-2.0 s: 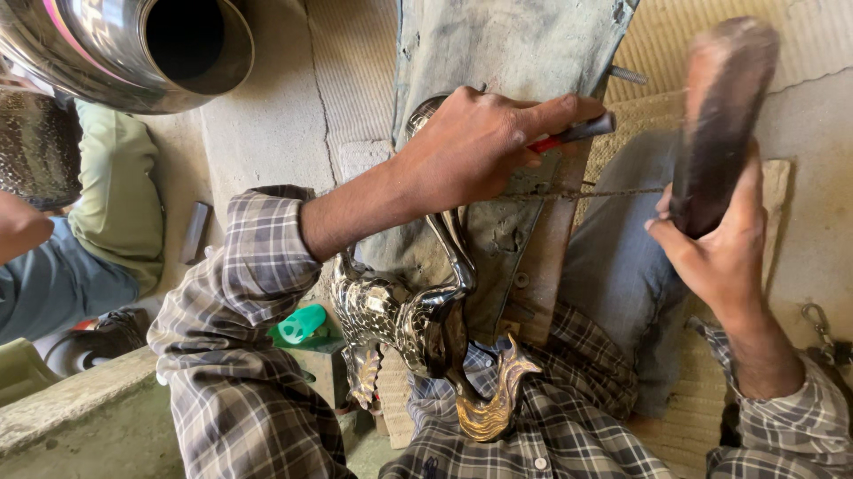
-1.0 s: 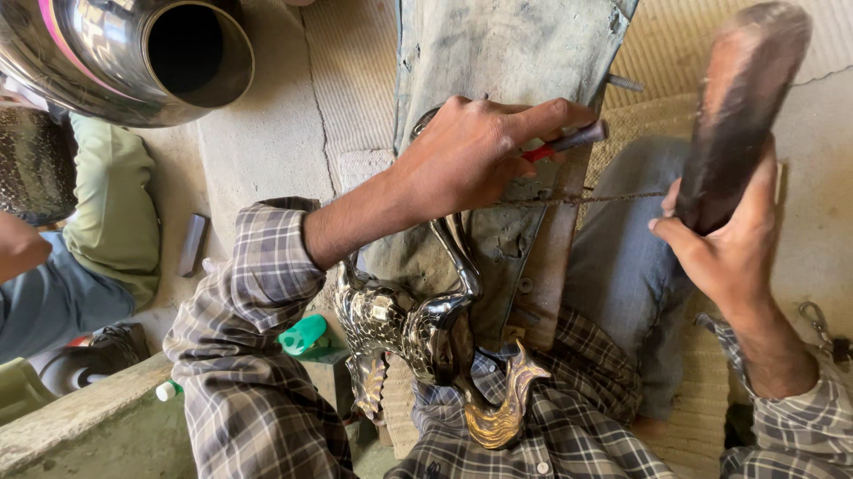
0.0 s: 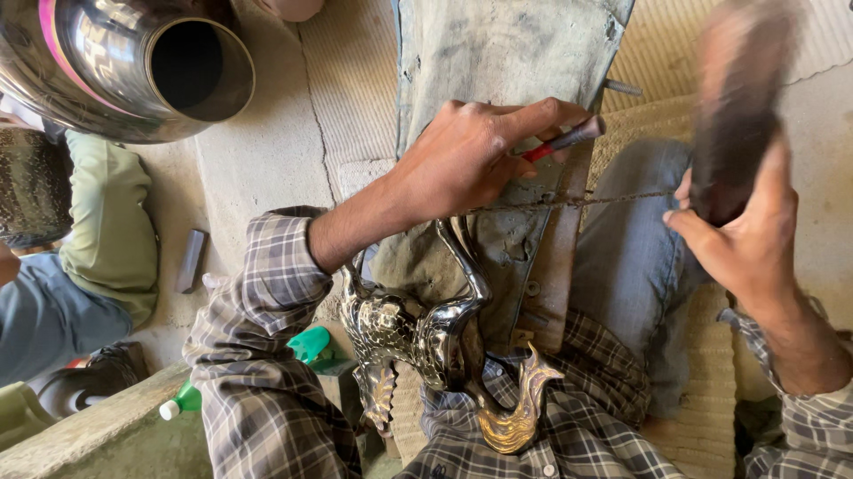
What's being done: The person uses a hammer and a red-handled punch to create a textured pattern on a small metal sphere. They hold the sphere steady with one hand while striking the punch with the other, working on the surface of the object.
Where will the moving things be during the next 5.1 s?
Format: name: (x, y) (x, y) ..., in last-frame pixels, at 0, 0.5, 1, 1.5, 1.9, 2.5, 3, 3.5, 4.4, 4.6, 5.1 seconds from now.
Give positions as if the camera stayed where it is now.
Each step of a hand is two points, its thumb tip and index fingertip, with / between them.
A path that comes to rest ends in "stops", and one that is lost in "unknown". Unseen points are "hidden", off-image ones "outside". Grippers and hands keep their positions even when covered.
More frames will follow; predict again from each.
dark wooden mallet: (737, 109) (679, 134) (762, 92) (656, 142) (654, 140) (684, 122) (669, 125) (746, 81) (692, 108) (732, 78) (669, 127)
red-handled metal punch: (557, 142) (556, 144) (552, 145) (547, 147) (543, 148) (543, 148) (538, 147) (535, 144) (529, 144) stops
left hand: (523, 165)/(573, 109) (531, 168)/(574, 111) (529, 172)/(576, 110) (531, 173)/(575, 109) (527, 177)/(572, 111) (519, 177)/(567, 118) (516, 172)/(560, 116) (515, 172)/(556, 113) stops
right hand: (680, 197)/(710, 145) (688, 200)/(725, 122) (687, 193)/(729, 131) (689, 193)/(739, 104) (690, 190)/(729, 97) (688, 190)/(710, 109) (680, 192)/(711, 90) (688, 191)/(727, 115) (711, 186)/(706, 92) (701, 191)/(713, 87) (725, 189)/(740, 77)

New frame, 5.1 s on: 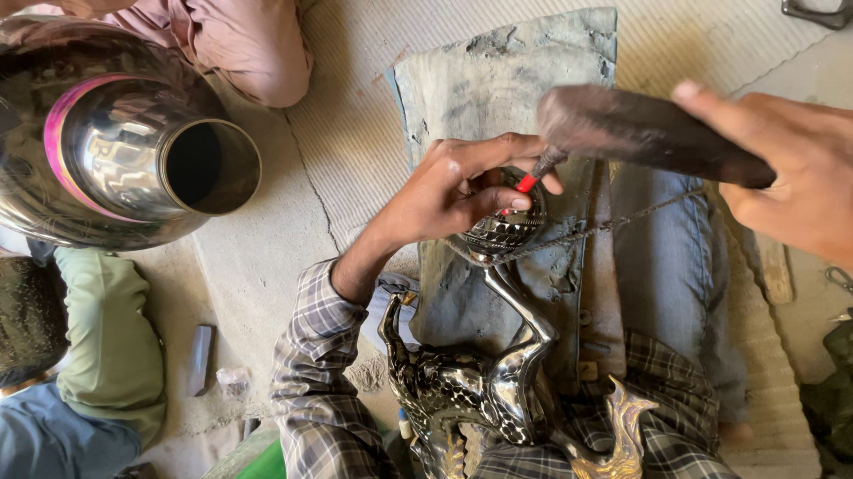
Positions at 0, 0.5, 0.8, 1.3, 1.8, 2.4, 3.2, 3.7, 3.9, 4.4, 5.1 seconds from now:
dark wooden mallet: (653, 134) (699, 94) (719, 70) (684, 104) (762, 42) (760, 35) (806, 3) (740, 52) (753, 38) (743, 47) outside
red-handled metal punch: (536, 174) (541, 166) (541, 162) (550, 159) (550, 158) (552, 159) (558, 150) (562, 145) (563, 144) (566, 143) (568, 140)
left hand: (528, 200)/(555, 142) (535, 196)/(563, 133) (540, 194)/(559, 124) (544, 190)/(564, 120) (546, 190)/(568, 117) (549, 191)/(574, 120) (559, 183)/(579, 109) (562, 181)/(581, 110) (563, 179)/(580, 102) stops
right hand: (719, 180)/(708, 81) (739, 172)/(739, 50) (752, 171)/(723, 69) (757, 162)/(762, 34) (770, 167)/(772, 29) (780, 159)/(778, 10) (825, 131)/outside (835, 128)/(773, 5) (836, 122)/(778, 7) (842, 125)/outside outside

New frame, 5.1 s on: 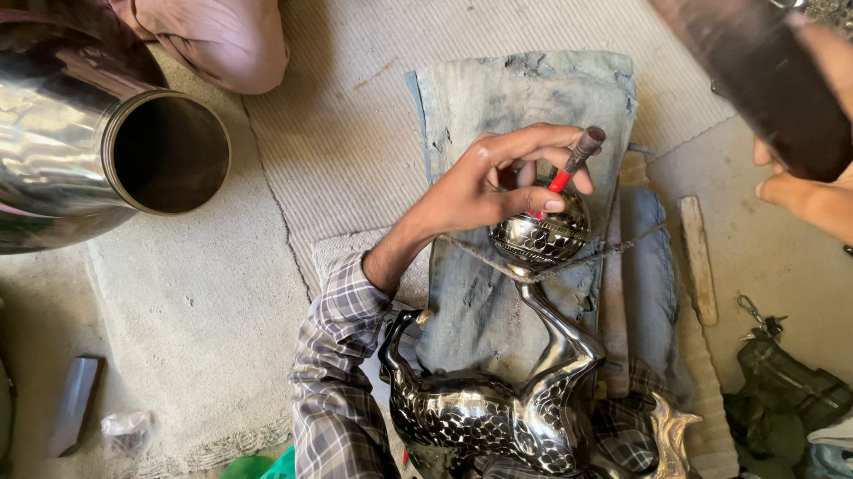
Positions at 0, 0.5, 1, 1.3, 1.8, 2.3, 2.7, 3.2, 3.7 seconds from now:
dark wooden mallet: (754, 69) (705, 119) (745, 65) (721, 93) (717, 84) (767, 40) (741, 47) (693, 91) (695, 72)
red-handled metal punch: (566, 172) (568, 173) (568, 165) (566, 167) (565, 164) (561, 165) (559, 165) (556, 164) (552, 160)
right hand: (773, 184)/(766, 63) (781, 172)/(770, 55) (788, 165)/(768, 48) (786, 151)/(746, 63) (794, 150)/(764, 25) (792, 147)/(748, 35) (783, 140)/(752, 15) (801, 135)/(729, 24) (798, 131)/(724, 26)

